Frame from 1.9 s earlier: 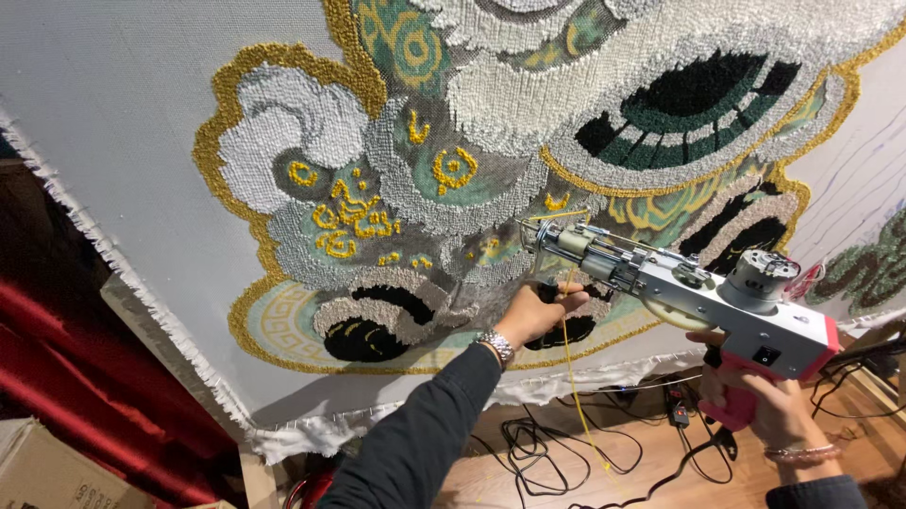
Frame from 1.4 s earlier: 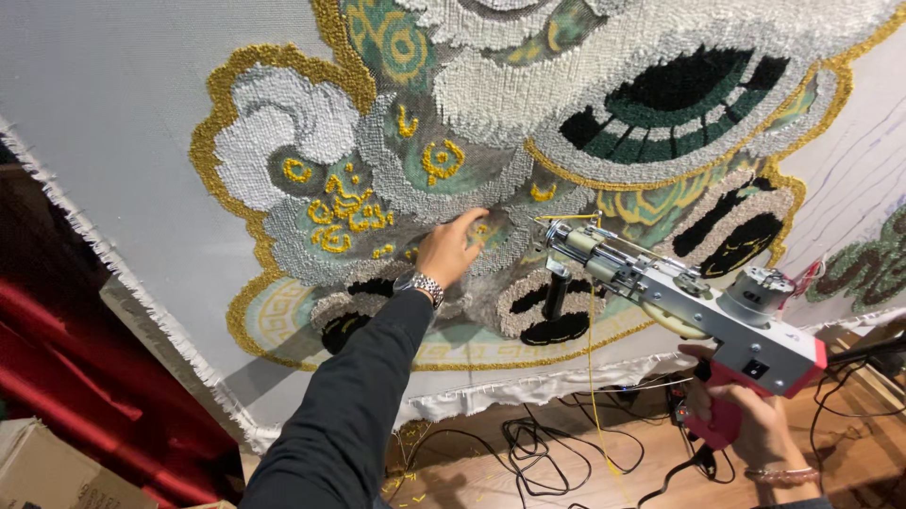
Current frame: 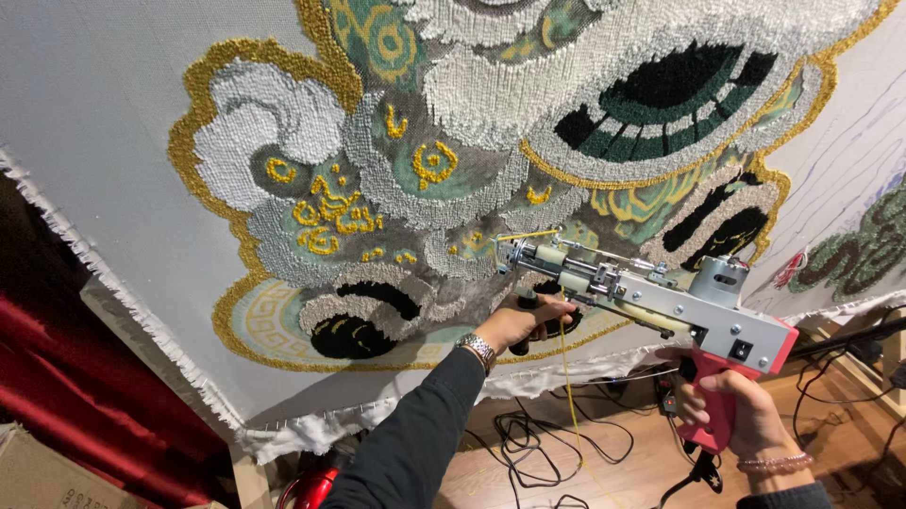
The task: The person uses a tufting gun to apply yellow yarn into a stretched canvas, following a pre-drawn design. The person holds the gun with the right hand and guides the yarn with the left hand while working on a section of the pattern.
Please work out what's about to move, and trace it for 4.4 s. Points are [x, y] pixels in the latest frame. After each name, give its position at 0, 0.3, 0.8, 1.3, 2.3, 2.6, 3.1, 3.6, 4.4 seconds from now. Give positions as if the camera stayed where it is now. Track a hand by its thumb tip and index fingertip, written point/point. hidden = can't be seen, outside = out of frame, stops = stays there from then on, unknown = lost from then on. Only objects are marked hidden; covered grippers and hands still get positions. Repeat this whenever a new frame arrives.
silver and pink tufting gun: [662, 304] [669, 303] [667, 296] [669, 266] [524, 302] [523, 316] [521, 304] [560, 289] [625, 328]
yellow yarn strand: [568, 382] [561, 374] [565, 366] [562, 364] [837, 204] [755, 158] [625, 269] [607, 467] [514, 395]
left hand: [561, 306]/[570, 311] [562, 322]/[561, 325] [553, 303]/[564, 298] [549, 281]/[560, 282] [438, 318]/[438, 320] [433, 325]/[434, 329] [432, 326]/[433, 322] [477, 315]/[482, 315] [522, 323]/[517, 335]
right hand: [710, 381]/[663, 358] [713, 383]/[667, 358] [717, 373]/[668, 348] [566, 383]/[556, 333] [666, 305]/[654, 297] [682, 211]/[663, 200] [636, 268]/[619, 245] [618, 315]/[594, 330] [647, 369]/[651, 373]

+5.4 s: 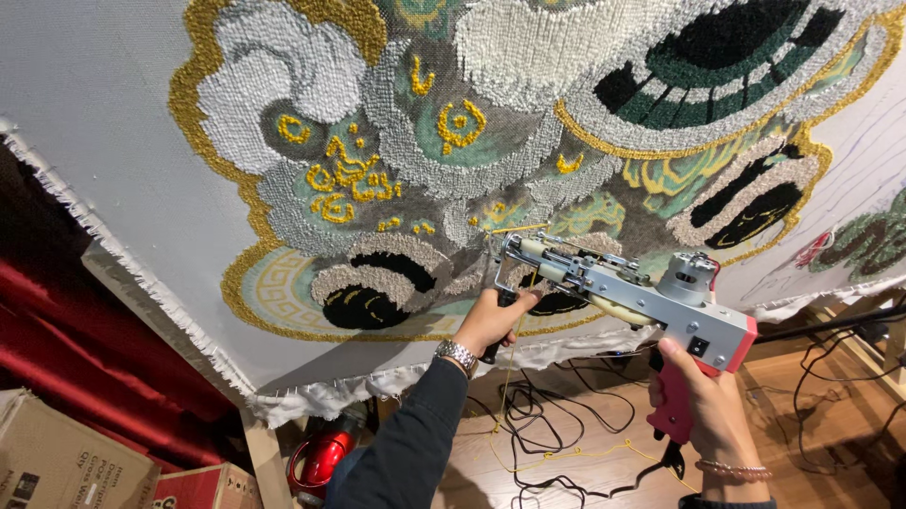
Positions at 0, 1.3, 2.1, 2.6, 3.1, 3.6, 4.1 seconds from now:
silver and pink tufting gun: [640, 301] [630, 290] [575, 280] [578, 284] [616, 294] [635, 307] [618, 301]
yellow yarn strand: [507, 375] [508, 367] [504, 359] [518, 358] [508, 375] [523, 371] [507, 370]
left hand: [535, 298]/[526, 314] [524, 285]/[513, 301] [484, 261]/[468, 273] [486, 263]/[472, 270] [530, 282]/[520, 264] [541, 294]/[541, 293] [525, 299]/[529, 301]
right hand: [666, 343]/[665, 349] [649, 328]/[654, 335] [570, 333]/[575, 348] [575, 342]/[579, 355] [627, 353]/[625, 361] [649, 369]/[621, 364] [636, 365]/[610, 360]

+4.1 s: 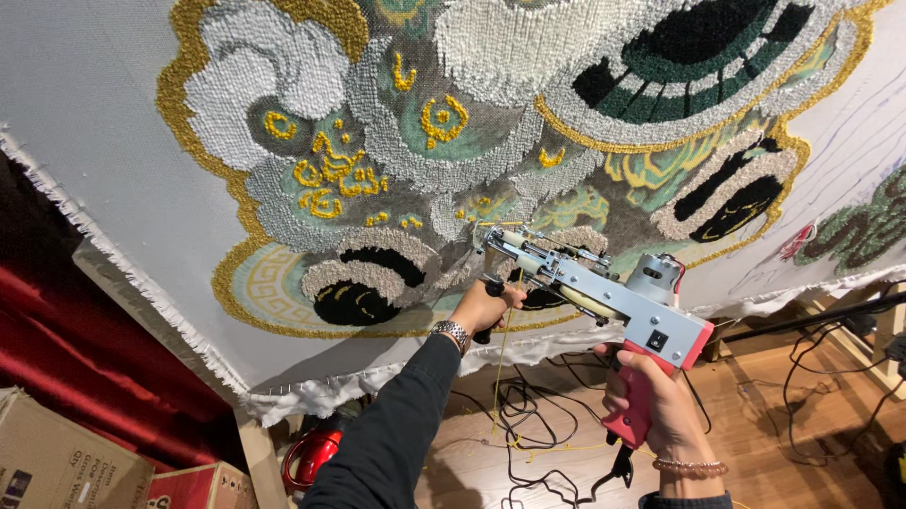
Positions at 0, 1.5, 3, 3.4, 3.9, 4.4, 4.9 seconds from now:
silver and pink tufting gun: [609, 294] [565, 277] [630, 283] [639, 291] [616, 288] [597, 277] [571, 273]
yellow yarn strand: [500, 365] [501, 355] [517, 347] [528, 355] [511, 362] [509, 359] [496, 354]
left hand: [518, 294]/[522, 297] [487, 257]/[475, 276] [546, 279]/[544, 284] [540, 287]/[543, 285] [522, 290]/[529, 294] [515, 277]/[519, 288] [503, 263]/[500, 268]
right hand: [625, 356]/[600, 352] [560, 335]/[553, 338] [650, 347]/[620, 340] [656, 354]/[622, 347] [638, 350]/[608, 345] [619, 337]/[596, 333] [578, 326]/[570, 328]

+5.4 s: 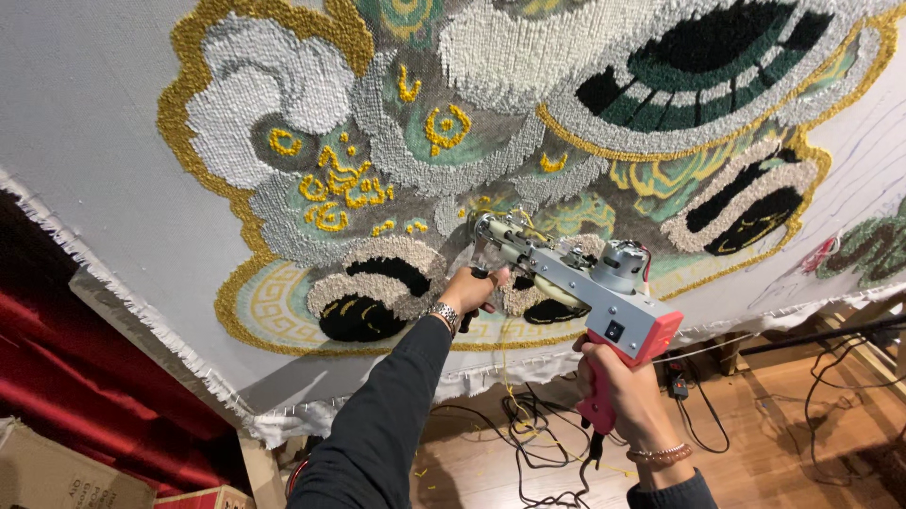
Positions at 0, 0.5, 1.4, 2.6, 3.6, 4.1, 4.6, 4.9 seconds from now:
silver and pink tufting gun: [580, 287] [596, 293] [632, 312] [617, 298] [578, 288] [588, 289] [635, 303] [652, 305]
yellow yarn strand: [505, 361] [502, 359] [524, 383] [515, 373] [519, 359] [524, 357] [534, 362] [535, 375]
left hand: [508, 272]/[498, 287] [514, 277]/[517, 264] [538, 308]/[539, 312] [533, 303]/[526, 306] [499, 276]/[491, 289] [509, 278]/[505, 286] [544, 295]/[544, 289] [556, 290]/[551, 286]
right hand: [587, 346]/[581, 350] [606, 352]/[592, 348] [660, 380]/[626, 372] [642, 365]/[614, 357] [592, 352]/[582, 352] [603, 354]/[588, 352] [664, 372]/[632, 362] [678, 381]/[640, 366]

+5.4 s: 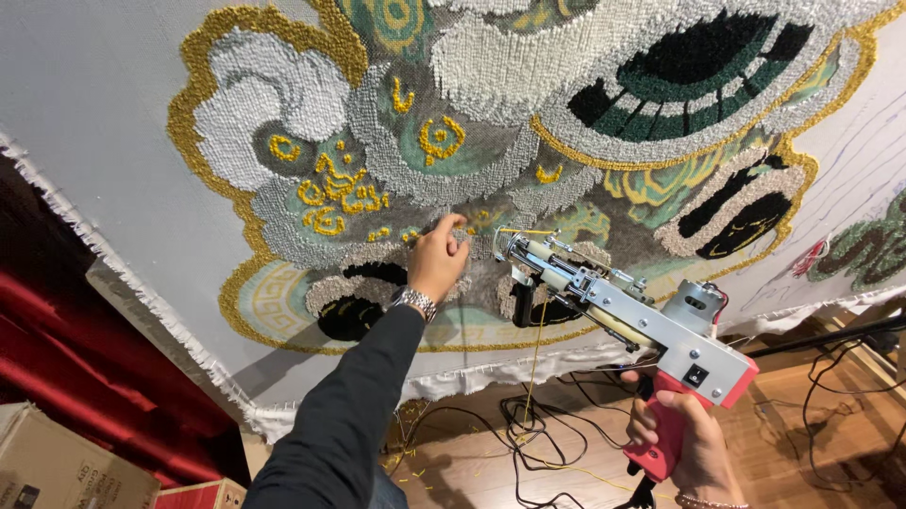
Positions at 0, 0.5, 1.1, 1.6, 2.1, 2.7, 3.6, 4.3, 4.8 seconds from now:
silver and pink tufting gun: [640, 320] [637, 323] [638, 330] [648, 330] [640, 329] [630, 319] [574, 289] [588, 294] [652, 306]
yellow yarn strand: [534, 365] [530, 363] [522, 375] [518, 386] [522, 385] [516, 385] [515, 359] [527, 354] [539, 373]
left hand: [469, 243]/[464, 222] [470, 235]/[457, 222] [532, 311]/[520, 284] [547, 315]/[540, 325] [548, 321]/[540, 326] [542, 315]/[537, 311] [520, 274]/[518, 280] [526, 277]/[523, 271] [561, 297]/[557, 286]
right hand: [664, 394]/[629, 377] [655, 402]/[622, 382] [662, 408]/[622, 392] [668, 407]/[630, 390] [660, 403]/[626, 388] [647, 388]/[612, 377] [594, 357]/[590, 353] [607, 362]/[592, 346] [682, 375]/[655, 363]

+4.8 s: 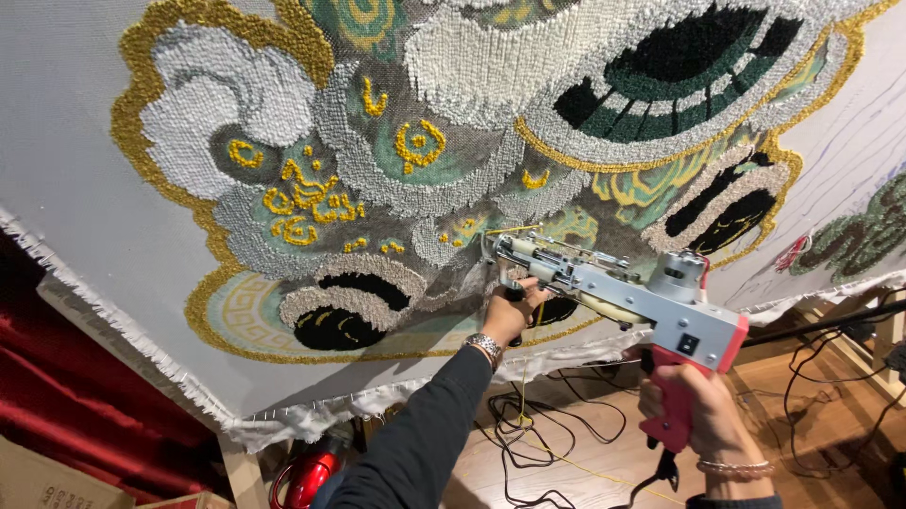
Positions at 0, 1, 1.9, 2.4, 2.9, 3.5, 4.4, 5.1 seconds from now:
silver and pink tufting gun: [634, 298] [623, 296] [570, 287] [582, 290] [626, 293] [635, 298] [622, 296] [567, 286]
yellow yarn strand: [524, 370] [516, 373] [502, 362] [505, 362] [533, 367] [527, 368] [515, 371] [501, 355]
left hand: [544, 292]/[540, 281] [536, 300]/[536, 304] [512, 276]/[507, 274] [513, 274]/[511, 270] [536, 291]/[533, 281] [539, 294]/[543, 295] [535, 299]/[532, 306] [505, 273]/[506, 278]
right hand: [664, 368]/[638, 356] [657, 362]/[632, 341] [589, 354]/[577, 349] [598, 356]/[586, 350] [655, 360]/[625, 348] [667, 368]/[631, 356] [651, 364]/[617, 355] [586, 351]/[572, 339]

